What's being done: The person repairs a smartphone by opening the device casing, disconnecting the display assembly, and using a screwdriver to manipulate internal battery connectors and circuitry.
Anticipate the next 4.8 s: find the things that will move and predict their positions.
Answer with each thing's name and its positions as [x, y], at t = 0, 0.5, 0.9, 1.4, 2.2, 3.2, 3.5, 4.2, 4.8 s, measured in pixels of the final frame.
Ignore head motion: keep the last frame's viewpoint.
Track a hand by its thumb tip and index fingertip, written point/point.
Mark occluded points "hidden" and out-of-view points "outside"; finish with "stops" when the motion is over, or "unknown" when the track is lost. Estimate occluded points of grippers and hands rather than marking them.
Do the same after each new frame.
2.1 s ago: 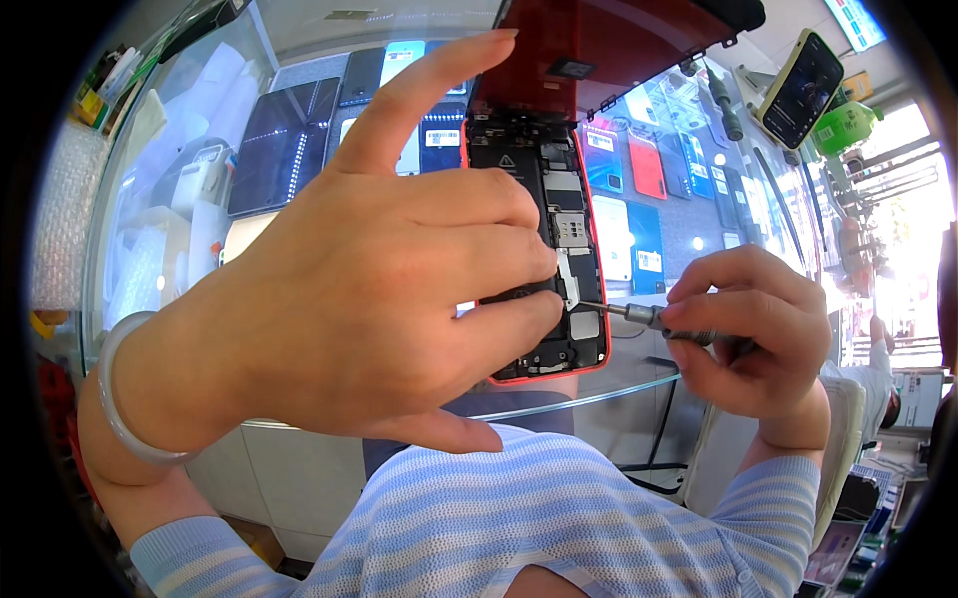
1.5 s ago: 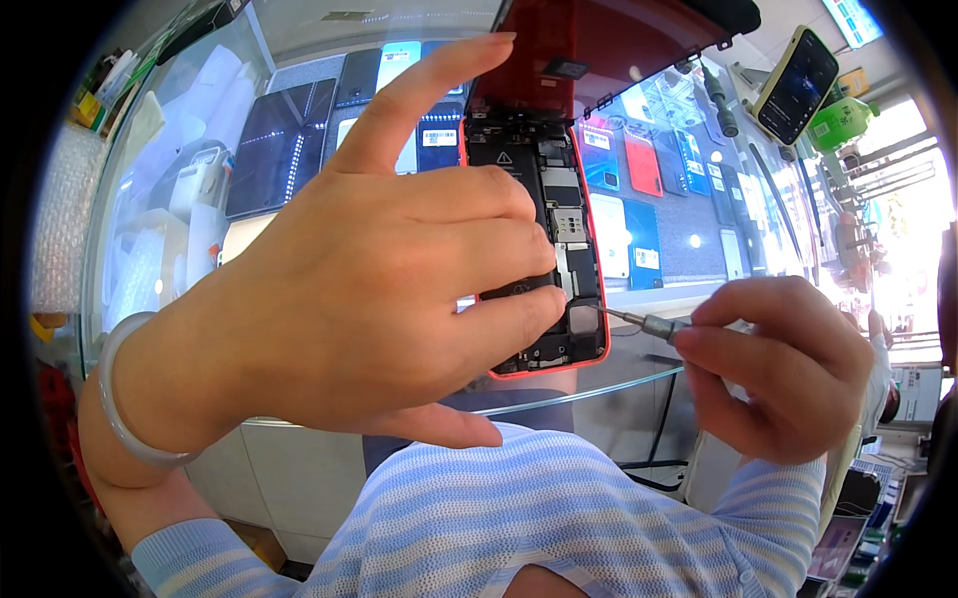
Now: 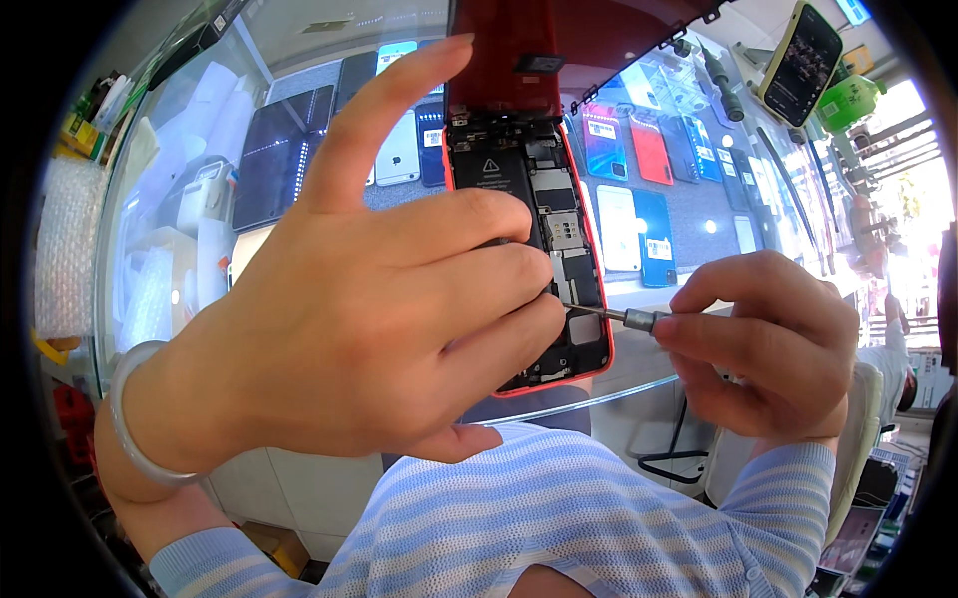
gray precision screwdriver: [662, 324] [673, 293] [688, 276] [698, 250] [704, 257] [702, 257] [708, 257] [697, 282] [683, 274]
left hand: [524, 405]/[523, 303] [485, 379]/[522, 301] [496, 423]/[511, 312] [500, 411]/[527, 323] [532, 426]/[525, 320] [519, 400]/[535, 317] [489, 379]/[539, 313] [479, 407]/[553, 314] [471, 399]/[549, 311]
right hand: [686, 341]/[678, 331] [689, 322]/[672, 321] [695, 313]/[682, 292] [707, 276]/[687, 259] [705, 287]/[707, 234] [708, 280]/[699, 237] [710, 274]/[704, 230] [712, 303]/[709, 273] [714, 293]/[696, 270]

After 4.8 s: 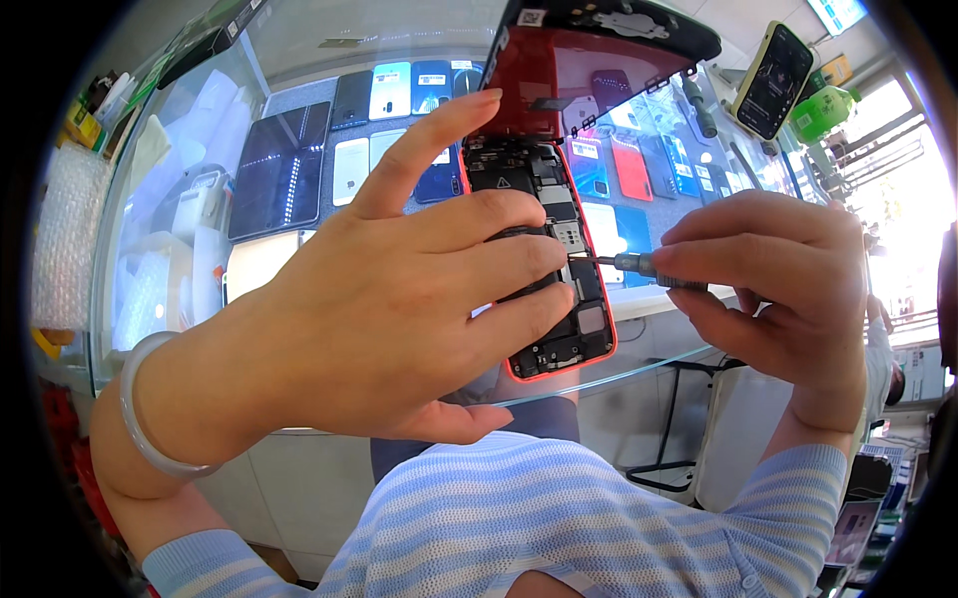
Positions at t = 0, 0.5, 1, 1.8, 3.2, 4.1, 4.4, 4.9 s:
gray precision screwdriver: [663, 269] [651, 238] [633, 256] [643, 260] hidden [701, 172] [631, 267] [680, 254]
left hand: [476, 392]/[547, 305] [487, 395]/[547, 311] [485, 401]/[558, 309] [479, 402]/[556, 303] [493, 398]/[554, 309] [492, 394]/[553, 305] [480, 398]/[534, 313] [484, 399]/[525, 309]
right hand: [691, 285]/[674, 263] [651, 270]/[662, 224] [698, 287]/[695, 229] [628, 278]/[656, 227] [694, 167]/[658, 128] [673, 178]/[672, 159] [603, 320]/[584, 255] [638, 248]/[635, 225]

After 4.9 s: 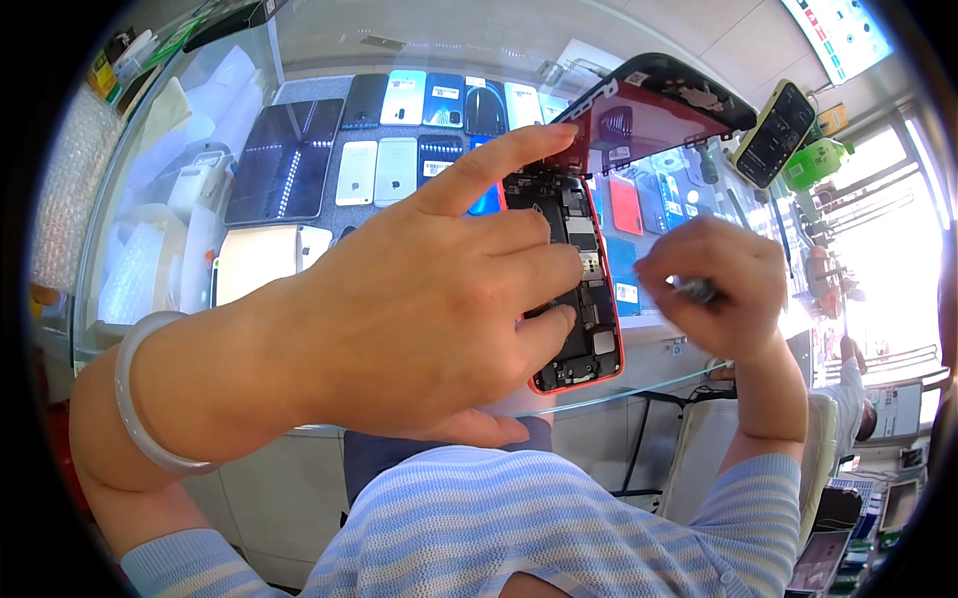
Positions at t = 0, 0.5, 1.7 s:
gray precision screwdriver: [692, 289] [703, 200] [700, 200]
left hand: [496, 409]/[546, 326] [487, 422]/[576, 336] [538, 427]/[528, 345]
right hand: [646, 280]/[648, 259] [678, 204]/[686, 192] [604, 385]/[607, 340]

